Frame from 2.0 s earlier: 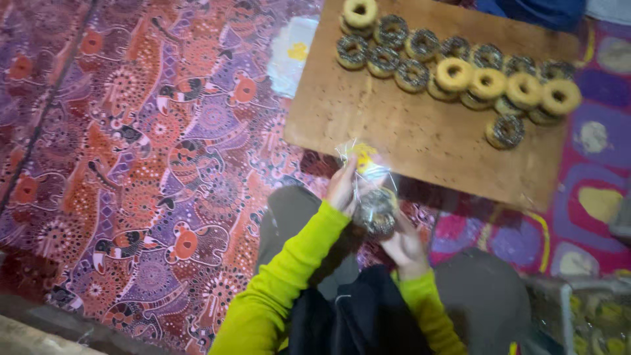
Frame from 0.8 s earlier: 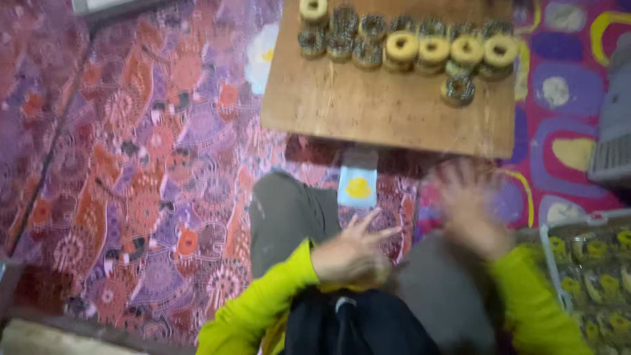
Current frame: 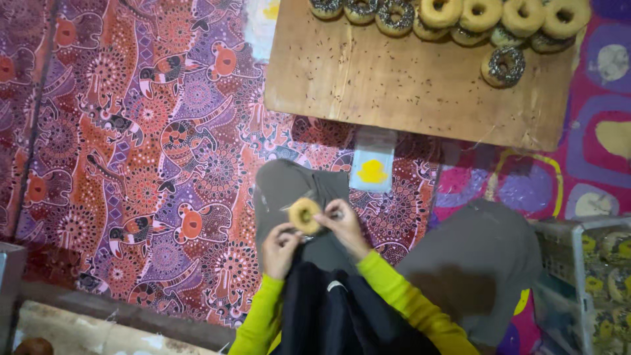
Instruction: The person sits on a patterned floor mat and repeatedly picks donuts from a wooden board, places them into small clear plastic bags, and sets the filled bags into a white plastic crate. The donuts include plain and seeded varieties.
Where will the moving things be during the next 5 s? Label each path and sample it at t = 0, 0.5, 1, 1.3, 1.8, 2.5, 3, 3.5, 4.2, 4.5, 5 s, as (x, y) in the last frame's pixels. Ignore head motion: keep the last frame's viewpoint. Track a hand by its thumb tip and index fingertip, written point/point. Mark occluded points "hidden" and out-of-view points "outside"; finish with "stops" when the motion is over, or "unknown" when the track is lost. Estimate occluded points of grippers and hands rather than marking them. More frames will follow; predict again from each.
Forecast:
sprinkled donut: (306, 215) (424, 165) (424, 165) (424, 165) (424, 165) (424, 165) (424, 165) (424, 165) hidden hidden hidden
sprinkled donut: (326, 6) (326, 6) (326, 6) (326, 6) (349, 132) (377, 209) (363, 214) (350, 218) (427, 165) stops
clear plastic bag with yellow logo: (306, 215) (424, 165) (424, 165) (424, 165) (424, 165) (424, 165) (424, 165) (424, 165) hidden hidden hidden
clear plastic bag with yellow logo: (372, 166) (369, 174) (308, 152) (206, 95) (315, 109) (376, 209) (363, 213) (351, 218) (427, 165) stops
clear plastic bag with yellow logo: hidden hidden (371, 172) (371, 172) (371, 172) (371, 172) (371, 172) (371, 172) (371, 172) (370, 183) (315, 151)
left hand: (303, 233)/(300, 224) (363, 182)/(358, 147) (285, 155)/(301, 152) (208, 105)/(219, 99) (304, 115)/(322, 106) (376, 203)/(364, 180) (389, 274)/(396, 266) (326, 219)/(329, 216) (363, 183)/(354, 154) (360, 189)/(355, 159) (297, 149)/(314, 144)
right hand: (322, 217)/(329, 210) (363, 155)/(364, 147) (331, 214)/(319, 184) (320, 43)/outside (341, 150)/(391, 103) (390, 201)/(387, 192) (438, 229)/(429, 207) (366, 208)/(359, 208) (399, 161)/(405, 154) (354, 158)/(358, 150) (429, 46)/(438, 25)

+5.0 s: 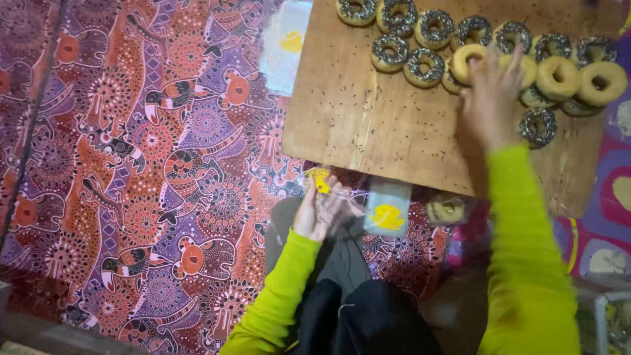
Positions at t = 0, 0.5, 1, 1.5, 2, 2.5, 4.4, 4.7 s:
sprinkled donut: (471, 64) (402, 236) (383, 303) (428, 292) (423, 291) (427, 284) (419, 234) (459, 228)
clear plastic bag with yellow logo: (330, 192) (385, 183) (388, 234) (391, 231) (404, 247) (427, 271) (420, 234) (459, 228)
left hand: (309, 183)/(326, 178) (368, 166)/(384, 163) (365, 212)/(372, 207) (370, 205)/(380, 201) (394, 228)/(392, 210) (411, 241)/(417, 229) (359, 264)/(355, 241) (372, 222)/(365, 189)
right hand: (456, 92)/(467, 71) (423, 227)/(409, 206) (403, 267)/(386, 263) (446, 276)/(432, 250) (440, 273)/(430, 245) (445, 282)/(447, 243) (416, 234)/(418, 229) (394, 202)/(397, 186)

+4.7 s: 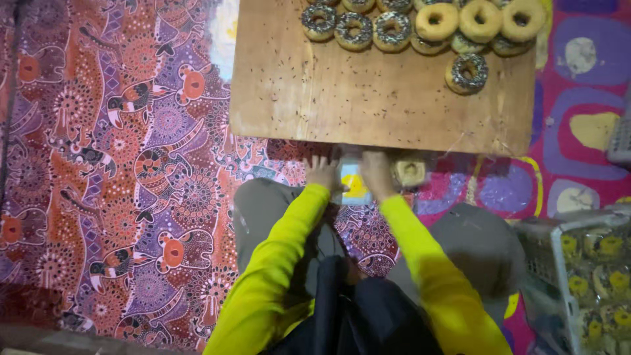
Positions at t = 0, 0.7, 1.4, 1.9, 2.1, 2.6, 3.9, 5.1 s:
sprinkled donut: (318, 22) (318, 22) (357, 178) (389, 251) (409, 297) (361, 291) outside hidden
clear plastic bag with yellow logo: (354, 180) (256, 178) (345, 165) (387, 234) (405, 287) (360, 282) outside hidden
left hand: (346, 192)/(335, 161) (253, 166)/(264, 159) (344, 165)/(345, 156) (385, 227)/(393, 213) (396, 264)/(406, 256) (343, 247)/(355, 244) (402, 171)/(388, 158) (323, 168)/(321, 164)
right hand: (362, 168)/(363, 153) (318, 95)/(336, 62) (354, 196)/(401, 145) (410, 227)/(406, 211) (426, 264)/(429, 254) (365, 258)/(361, 252) outside outside

